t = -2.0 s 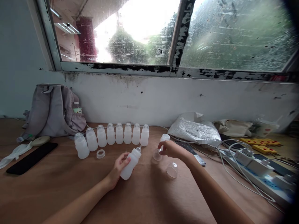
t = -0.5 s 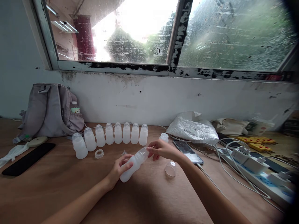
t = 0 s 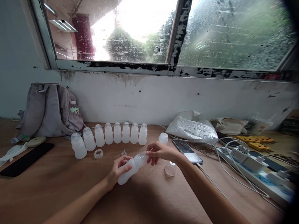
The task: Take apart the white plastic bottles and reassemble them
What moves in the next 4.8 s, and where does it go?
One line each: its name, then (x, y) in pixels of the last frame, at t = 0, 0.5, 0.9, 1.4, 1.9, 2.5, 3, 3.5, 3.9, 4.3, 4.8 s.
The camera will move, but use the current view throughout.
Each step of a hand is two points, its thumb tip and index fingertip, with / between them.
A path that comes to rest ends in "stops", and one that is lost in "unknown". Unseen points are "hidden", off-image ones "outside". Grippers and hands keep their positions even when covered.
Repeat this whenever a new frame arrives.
white plastic bottle: (128, 171) (129, 172) (130, 164) (152, 139) stops
clear bottle cap: (142, 159) (142, 159) (137, 149) (156, 132) (155, 131) (153, 129) stops
white screw ring: (99, 154) (99, 154) (99, 154) (99, 154) (99, 154) (99, 154) (99, 154) (108, 155) (118, 156) (121, 162) (127, 164)
clear bottle nipple: (124, 153) (124, 153) (124, 153) (124, 153) (124, 153) (124, 153) (124, 153) (123, 155) (122, 163) (122, 161) (126, 163)
left hand: (132, 165)/(134, 161) (133, 165)/(134, 163) (131, 161)/(131, 154) (128, 158)/(127, 153) (130, 161)/(130, 158) (130, 161)/(130, 158) (120, 154)/(122, 148) (101, 157)/(106, 146) (120, 162)/(125, 153) (124, 168)/(127, 159) (128, 156)/(127, 161)
right hand: (145, 154)/(149, 157) (145, 155)/(147, 158) (139, 148)/(139, 148) (156, 133)/(157, 129) (157, 133)/(156, 129) (157, 134)/(155, 126) (154, 134)/(155, 124) (126, 169)/(122, 158) (128, 168)/(125, 169) (129, 164)/(127, 166) (131, 165)/(129, 161)

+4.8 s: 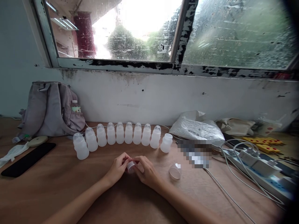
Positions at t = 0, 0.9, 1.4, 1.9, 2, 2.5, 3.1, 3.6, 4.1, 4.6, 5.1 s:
white screw ring: (131, 167) (139, 163) (138, 165) (139, 163) (139, 163) (137, 165) (135, 163) (134, 162) (129, 155) (125, 156) (128, 159)
clear bottle nipple: (130, 166) (135, 161) (135, 164) (134, 160) (134, 160) (132, 163) (131, 162) (129, 160) (127, 158) (125, 156) hidden
white plastic bottle: (166, 143) (166, 143) (166, 143) (166, 143) (166, 143) (166, 143) (166, 143) (166, 143) (167, 143) (167, 137) (139, 160)
left hand: (132, 157)/(131, 162) (133, 175)/(135, 163) (132, 177)/(134, 165) (132, 161)/(128, 163) (132, 160)/(127, 160) (135, 165)/(135, 161) (133, 162)/(135, 159) (130, 159)/(133, 159) (125, 155)/(128, 157) (122, 151)/(125, 159) (125, 153)/(128, 159)
right hand: (135, 167)/(132, 163) (140, 162)/(141, 161) (140, 163)/(142, 161) (138, 160)/(139, 157) (137, 160)/(139, 158) (136, 163)/(135, 161) (138, 163)/(135, 160) (146, 149)/(144, 145) (162, 139)/(174, 130) (161, 133)/(165, 129) (137, 169)/(136, 155)

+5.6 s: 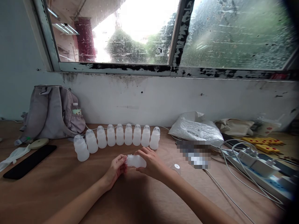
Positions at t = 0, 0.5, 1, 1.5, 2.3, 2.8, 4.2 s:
white screw ring: (128, 161) (127, 163) (127, 162) (130, 159) (130, 159) (129, 156) (118, 162)
white plastic bottle: (138, 161) (136, 164) (136, 163) (138, 160) (137, 160) (136, 161) (127, 177)
left hand: (126, 156)/(127, 162) (125, 155)/(128, 165) (125, 155)/(126, 166) (126, 155)/(127, 150) (129, 154)/(129, 158) (129, 154)/(130, 154) (127, 163)/(126, 163)
right hand: (138, 170)/(134, 157) (137, 172)/(133, 158) (137, 171)/(134, 158) (138, 168)/(136, 155) (134, 168)/(133, 155) (133, 167)/(133, 153) (122, 186)/(122, 166)

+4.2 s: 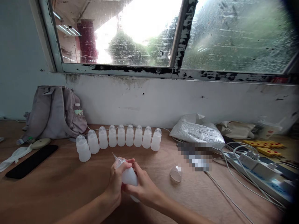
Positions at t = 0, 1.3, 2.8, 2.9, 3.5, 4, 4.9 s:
white screw ring: (120, 163) (130, 161) hidden hidden hidden hidden hidden
clear bottle nipple: (116, 158) (130, 157) hidden hidden hidden hidden hidden
white plastic bottle: (129, 178) (131, 169) (134, 176) (134, 176) (131, 166) (130, 158) (156, 149)
clear bottle cap: (176, 174) hidden (145, 161) (145, 161) (134, 148) (126, 148) (155, 140)
left hand: (130, 164)/(128, 164) (139, 175)/(133, 164) (139, 178)/(136, 176) (139, 179)/(135, 178) (131, 163)/(136, 163) (133, 165)/(132, 154) (130, 162)/(131, 158)

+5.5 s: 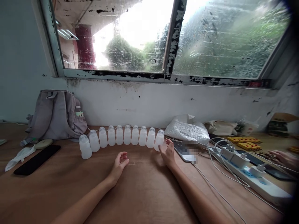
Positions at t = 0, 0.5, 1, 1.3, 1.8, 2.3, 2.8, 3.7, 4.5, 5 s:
white plastic bottle: (85, 147) (83, 145) (108, 156) (125, 165) (134, 172) (120, 181) (121, 162) (130, 180) (126, 176) (85, 148)
clear bottle cap: (83, 139) (82, 139) (114, 154) (137, 164) (144, 168) (155, 156) (159, 155) (162, 162) stops
white screw ring: hidden hidden hidden hidden hidden (133, 173) (126, 150) (138, 161) (144, 160) (144, 168)
clear bottle nipple: hidden hidden hidden hidden hidden (138, 168) (127, 144) (141, 155) (146, 157) (144, 163)
left hand: (128, 158)/(127, 154) (97, 149)/(88, 142) unknown
right hand: (160, 146)/(165, 140) (154, 156)/(151, 152) (151, 158)/(148, 154) (144, 160)/(140, 160) (146, 158)/(149, 170) (156, 151)/(156, 155) (153, 152)/(155, 150) (143, 161)/(143, 159) (150, 153)/(146, 154) (144, 161)/(142, 161)

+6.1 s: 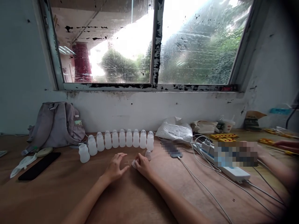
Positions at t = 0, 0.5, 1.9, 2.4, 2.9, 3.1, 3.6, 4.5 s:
white screw ring: (135, 164) (123, 157) (107, 157) stops
clear bottle nipple: (135, 162) (125, 155) stops
white plastic bottle: (93, 146) (93, 146) (93, 146) (91, 144) (97, 141) (114, 154) (123, 163) (124, 173)
clear bottle cap: (91, 138) (91, 138) (91, 138) (94, 136) (97, 134) (113, 144) (125, 150) (138, 150)
left hand: (128, 166)/(128, 156) (123, 160)/(123, 156) (108, 157)/(106, 152) (96, 139)/(94, 133) (100, 136)/(98, 130) (115, 145)/(114, 139) (129, 163)/(126, 158) (126, 167)/(135, 167)
right hand: (137, 161)/(136, 161) (130, 153)/(128, 151) (138, 148)/(139, 146) (136, 151)/(135, 151) (138, 156)/(136, 154) (137, 156)/(136, 154) (130, 150)/(129, 147) (139, 146)/(138, 143)

